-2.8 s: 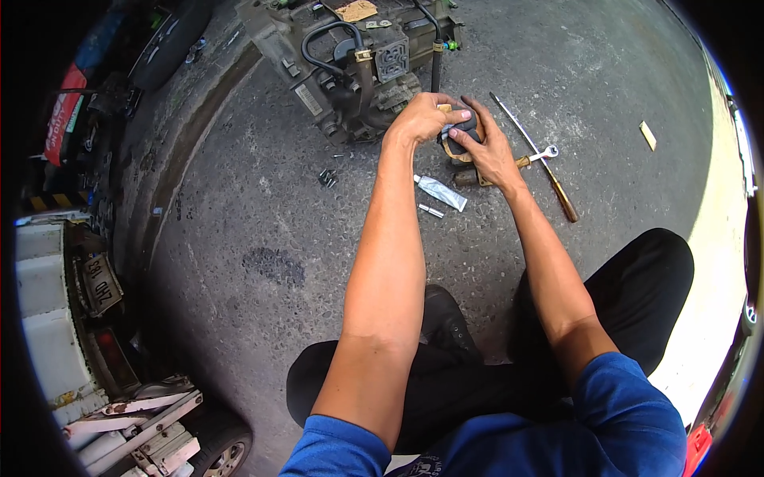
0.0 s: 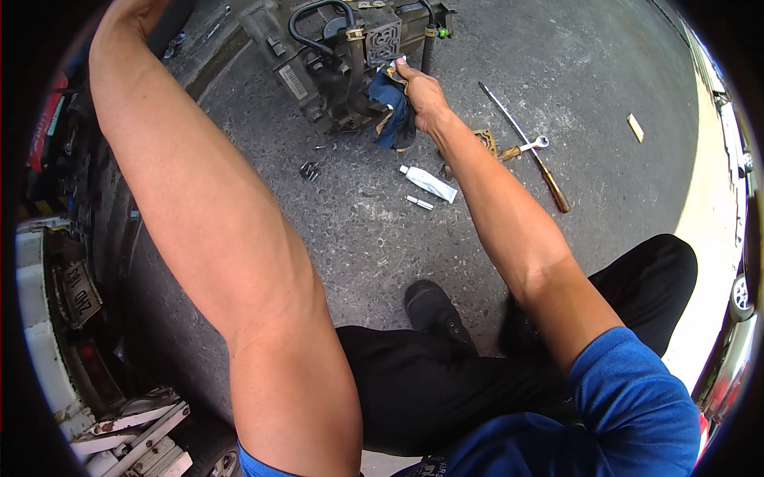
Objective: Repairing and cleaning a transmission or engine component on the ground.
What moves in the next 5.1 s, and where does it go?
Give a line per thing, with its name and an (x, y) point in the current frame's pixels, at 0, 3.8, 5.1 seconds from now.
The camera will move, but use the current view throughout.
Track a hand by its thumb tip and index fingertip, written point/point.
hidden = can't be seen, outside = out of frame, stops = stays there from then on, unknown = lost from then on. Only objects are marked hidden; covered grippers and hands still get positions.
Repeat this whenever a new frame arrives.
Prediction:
blue and grey cloth rag: (390, 107) (375, 76) (370, 80)
right hand: (396, 58)/(384, 72) (373, 81)/(373, 62) (373, 81)/(370, 64)

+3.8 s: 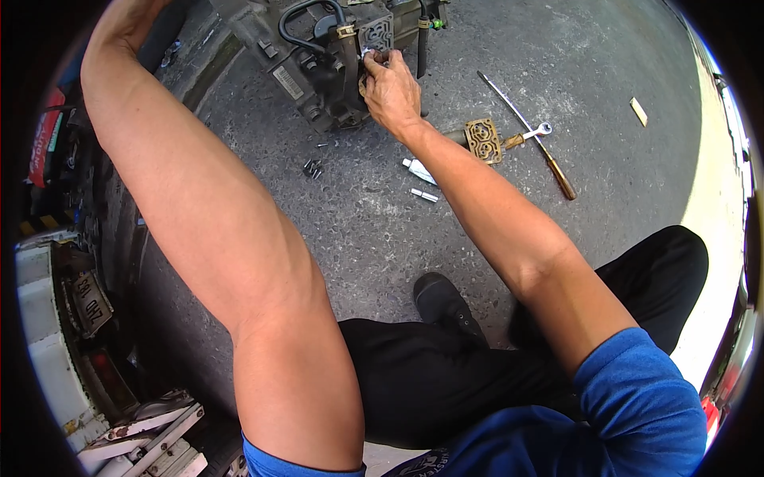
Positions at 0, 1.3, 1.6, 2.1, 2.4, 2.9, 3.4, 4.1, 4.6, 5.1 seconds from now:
blue and grey cloth rag: (371, 72) (366, 75) (371, 82) (371, 59) (379, 62) (384, 66) (389, 66) (403, 92) (394, 103) (378, 102)
right hand: (369, 76)/(368, 57) (369, 76)/(365, 60) (375, 79)/(369, 66) (374, 61)/(371, 40) (378, 69)/(378, 48) (391, 61)/(390, 39) (399, 52)/(399, 33) (407, 66)/(399, 51) (393, 62)/(392, 52) (378, 64)/(380, 56)

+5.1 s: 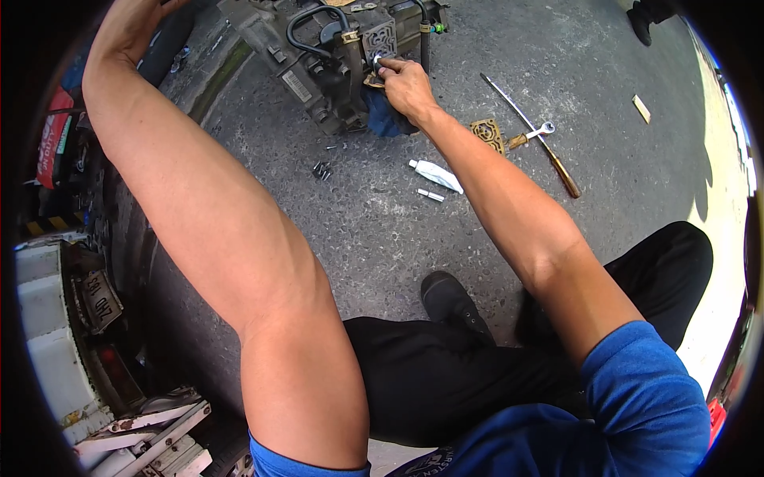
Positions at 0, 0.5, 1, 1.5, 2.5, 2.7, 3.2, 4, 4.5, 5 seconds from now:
blue and grey cloth rag: (383, 105) (470, 101) (559, 28) (541, 7) (589, 226) (537, 227) (530, 220) (566, 173) (511, 141) (403, 6)
right hand: (382, 68)/(384, 60) (456, 73)/(455, 62) outside outside (570, 204)/(557, 191) (544, 218)/(529, 206) (537, 212)/(524, 203) (538, 156)/(533, 146) (516, 101)/(524, 88) (541, 162)/(555, 157)

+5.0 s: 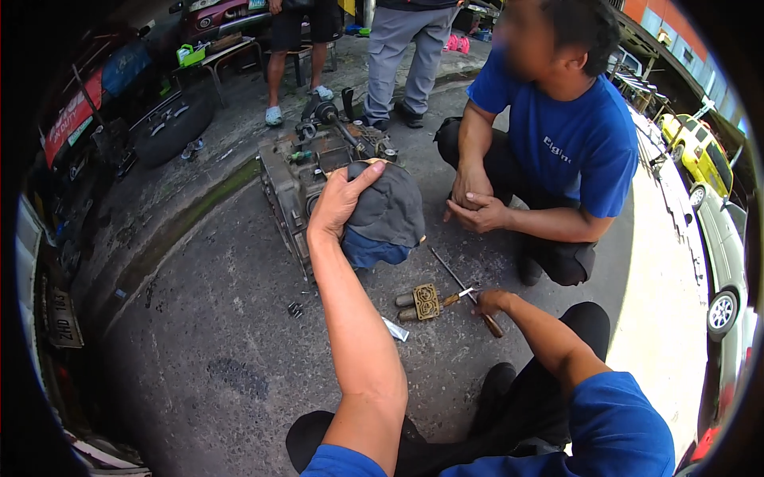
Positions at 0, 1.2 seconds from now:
blue and grey cloth rag: (383, 215) (251, 138)
long screwdriver with amber handle: (468, 293) (500, 295)
left hand: (382, 165)/(386, 171) (220, 139)/(223, 135)
right hand: (470, 312)/(483, 307) (537, 301)/(540, 302)

